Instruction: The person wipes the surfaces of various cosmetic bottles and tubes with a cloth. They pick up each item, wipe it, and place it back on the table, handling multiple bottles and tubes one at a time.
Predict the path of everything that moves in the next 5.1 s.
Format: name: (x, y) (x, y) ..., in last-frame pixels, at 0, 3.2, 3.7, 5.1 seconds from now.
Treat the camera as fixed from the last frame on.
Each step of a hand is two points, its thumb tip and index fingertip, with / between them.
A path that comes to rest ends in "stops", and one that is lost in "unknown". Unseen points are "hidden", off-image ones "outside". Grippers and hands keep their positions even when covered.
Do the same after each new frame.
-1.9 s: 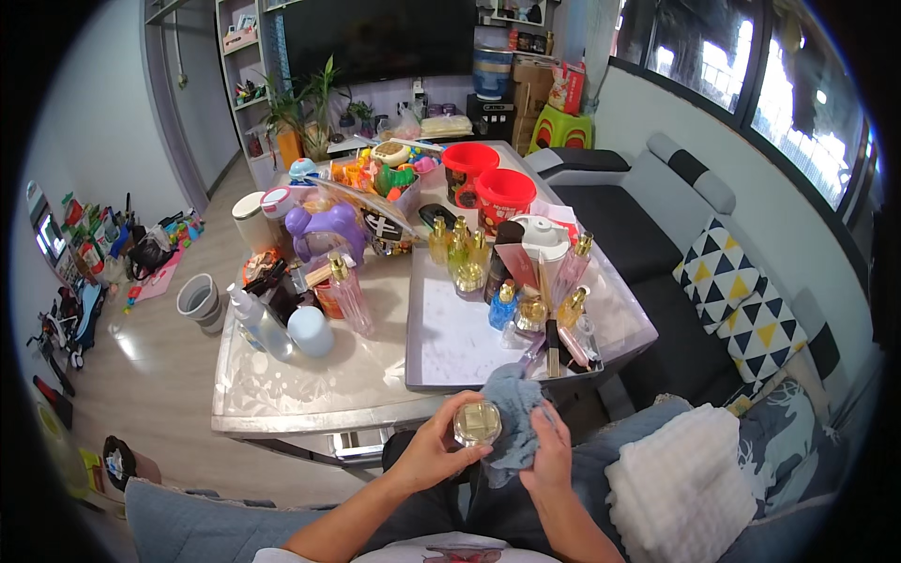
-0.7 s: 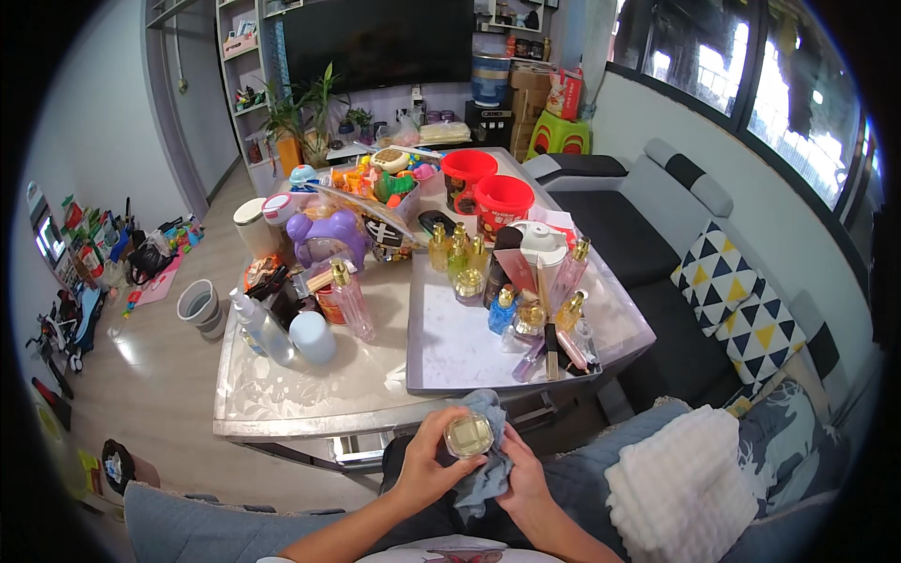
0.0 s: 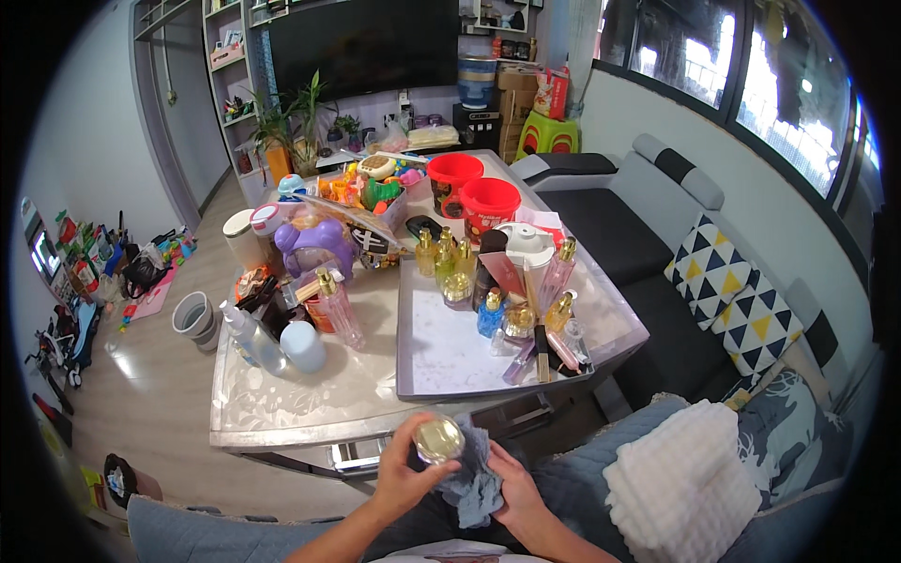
cream jar with gold lid: (438, 442) (241, 336) hidden hidden
left hand: (457, 467)/(431, 418) (239, 339)/(231, 314) (253, 355)/(249, 342) (459, 306)/(435, 279)

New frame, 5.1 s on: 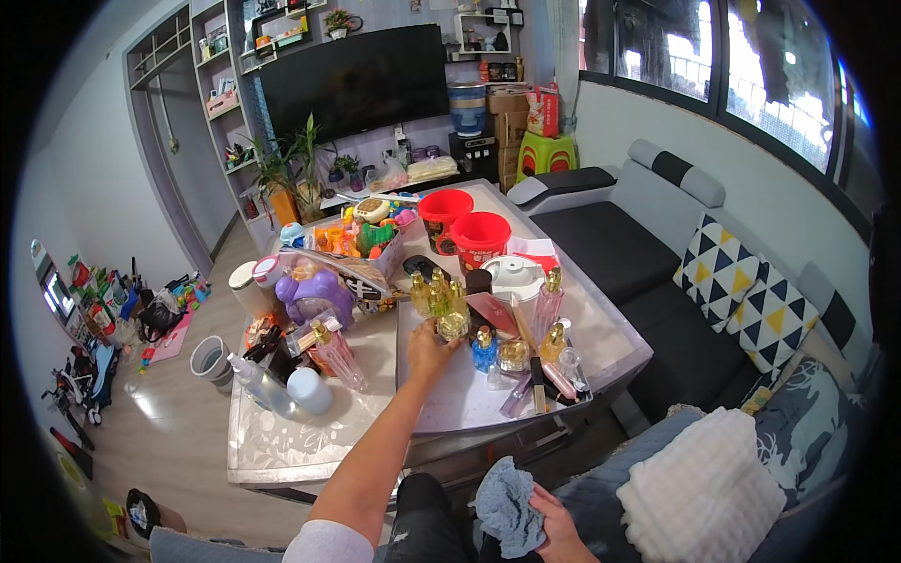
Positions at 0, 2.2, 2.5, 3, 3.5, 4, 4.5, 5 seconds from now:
blue-gray cloth: hidden (467, 467) (490, 463) (485, 474) (439, 495) (484, 483) (461, 503) (486, 488)
purple cream jar with gold lid: (452, 328) hidden (470, 490) (454, 477) (454, 477) (454, 477) (430, 457) (425, 450)
left hand: (461, 342)/(435, 317) (472, 501)/(468, 460) (475, 510)/(478, 468) (466, 498)/(446, 436) (452, 528)/(455, 479) (471, 504)/(427, 443) (434, 468)/(420, 430) (396, 437)/(427, 438)

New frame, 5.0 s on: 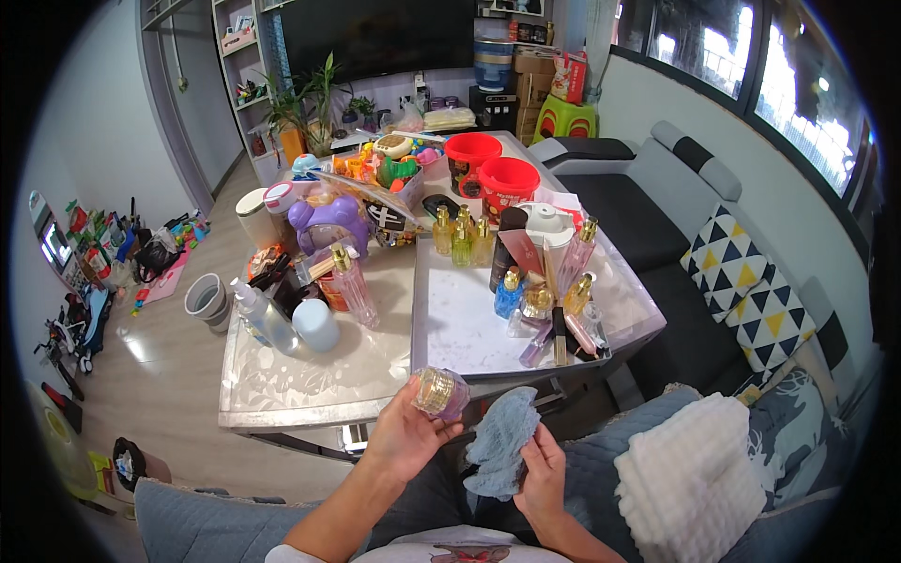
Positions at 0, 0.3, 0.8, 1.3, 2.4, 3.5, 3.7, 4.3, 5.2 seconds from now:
blue-gray cloth: (501, 441) (497, 415) (493, 414) (479, 398) (479, 420) (460, 466) (461, 459) (426, 455) (447, 458)
purple cream jar with gold lid: (441, 396) (448, 401) (443, 397) (450, 409) (457, 433) (442, 426) (433, 425) (394, 411) (243, 343)
left hand: (410, 379)/(443, 382) (417, 379)/(449, 382) (414, 377)/(453, 384) (432, 390)/(459, 396) (470, 436)/(458, 400) (453, 448)/(429, 393) (446, 454)/(427, 396) (417, 426)/(374, 388) (259, 344)/(231, 335)
right hand: (521, 436)/(513, 414) (505, 419)/(501, 399) (499, 417)/(498, 396) (482, 419)/(481, 402) (485, 431)/(477, 402) (467, 424)/(452, 413) (463, 418)/(447, 410) (433, 435)/(418, 419) (467, 443)/(452, 430)

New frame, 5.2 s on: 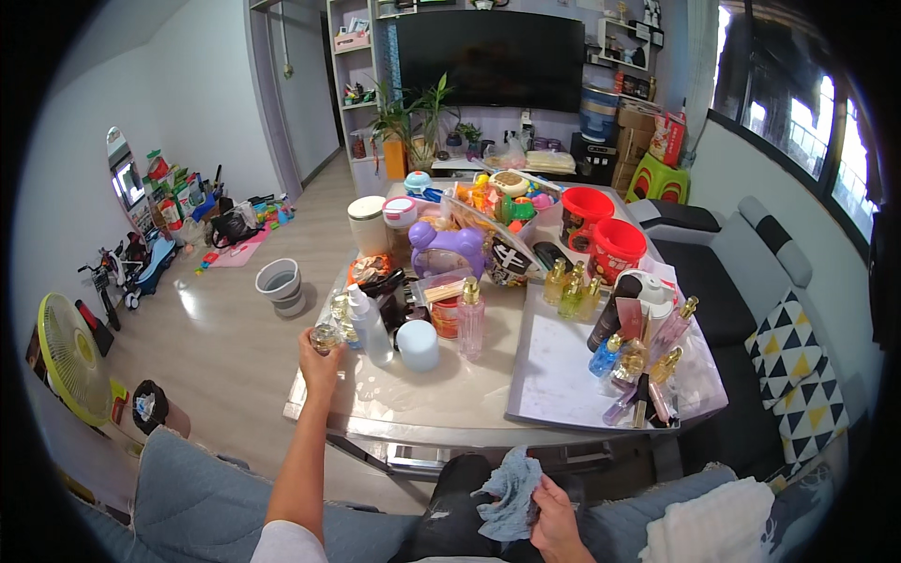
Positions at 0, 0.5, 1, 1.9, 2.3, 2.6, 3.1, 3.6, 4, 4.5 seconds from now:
blue-gray cloth: (510, 494) (504, 496) (520, 494) (549, 493) (571, 486) (586, 475) (571, 486) (572, 482) (581, 416) (574, 437)
green glass bottle with gold cap: (572, 291) (572, 291) (572, 291) (551, 300) (558, 365) (537, 395) (518, 398) (518, 407) (550, 445) (558, 433)
left hand: (342, 345)/(315, 329) (331, 353)/(296, 327) (540, 344)/(535, 326) (561, 310)/(544, 291) (547, 349)/(554, 336) (508, 365)/(549, 363) (487, 363)/(538, 386) (487, 367)/(541, 391) (534, 411)/(559, 429) (539, 421)/(550, 418)
right hand: (533, 483)/(521, 469) (525, 487)/(513, 470) (540, 485)/(528, 466) (571, 486)/(559, 469) (595, 483)/(585, 464) (610, 474)/(599, 452) (598, 481)/(585, 461) (595, 479)/(588, 456) (587, 436)/(586, 409) (563, 457)/(567, 439)

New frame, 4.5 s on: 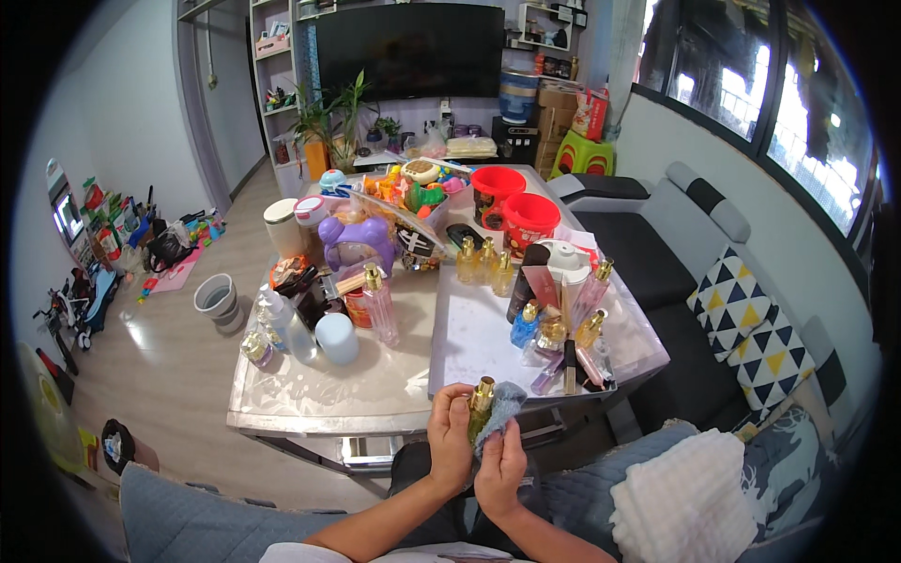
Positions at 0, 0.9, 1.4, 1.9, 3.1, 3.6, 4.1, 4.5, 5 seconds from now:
blue-gray cloth: (501, 411) (492, 459) (485, 458) (488, 454) (489, 455) (489, 452) (495, 439) (506, 374) (494, 388)
green glass bottle with gold cap: (480, 408) (492, 400) (479, 390) (457, 376) (451, 366) (445, 360) (449, 364) (479, 366) (464, 376)
left hand: (459, 398)/(473, 394) (490, 417)/(494, 373) (480, 413)/(486, 362) (439, 392)/(469, 346) (455, 373)/(459, 352) (461, 375)/(446, 339) (470, 381)/(445, 341) (484, 388)/(469, 347) (474, 400)/(454, 353)
right hand: (492, 432)/(495, 414) (516, 420)/(494, 408) (511, 417)/(488, 418) (514, 420)/(493, 418) (517, 424)/(494, 424) (517, 424)/(495, 424) (515, 420)/(497, 412) (492, 396)/(498, 373) (479, 413)/(485, 402)

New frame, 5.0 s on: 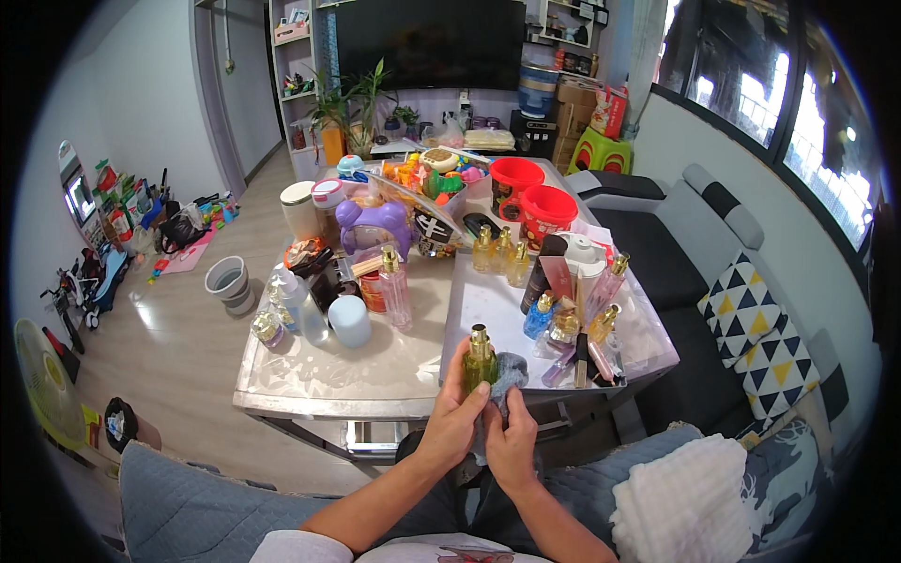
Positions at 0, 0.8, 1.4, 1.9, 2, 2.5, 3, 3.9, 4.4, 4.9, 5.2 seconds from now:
blue-gray cloth: (507, 377) (476, 457) (458, 453) (463, 457) (462, 456) (467, 454) (469, 454) (472, 456) (493, 461) stops
green glass bottle with gold cap: (479, 363) (473, 396) (283, 346) (284, 334) stops
yellow glass bottle with gold cap: (483, 251) (483, 251) (483, 251) (483, 251) (483, 251) (483, 251) (483, 251) (483, 251) (483, 251) (479, 253) (482, 278)
left hand: (486, 388)/(469, 341) (481, 411)/(468, 370) (303, 355)/(276, 339) (302, 344)/(276, 330) (301, 345)/(277, 330) (300, 344)/(275, 329) (300, 338)/(275, 323) (337, 347)/(321, 331) (483, 269)/(462, 241) (479, 264)/(462, 245) (476, 290)/(470, 276)
right hand: (490, 402)/(497, 391) (478, 413)/(476, 393) (464, 443)/(459, 425) (470, 445)/(465, 430) (470, 444)/(465, 429) (473, 442)/(468, 429) (476, 442)/(471, 429) (478, 446)/(471, 434) (499, 455)/(498, 436) (503, 453)/(500, 433) (505, 450)/(497, 435)

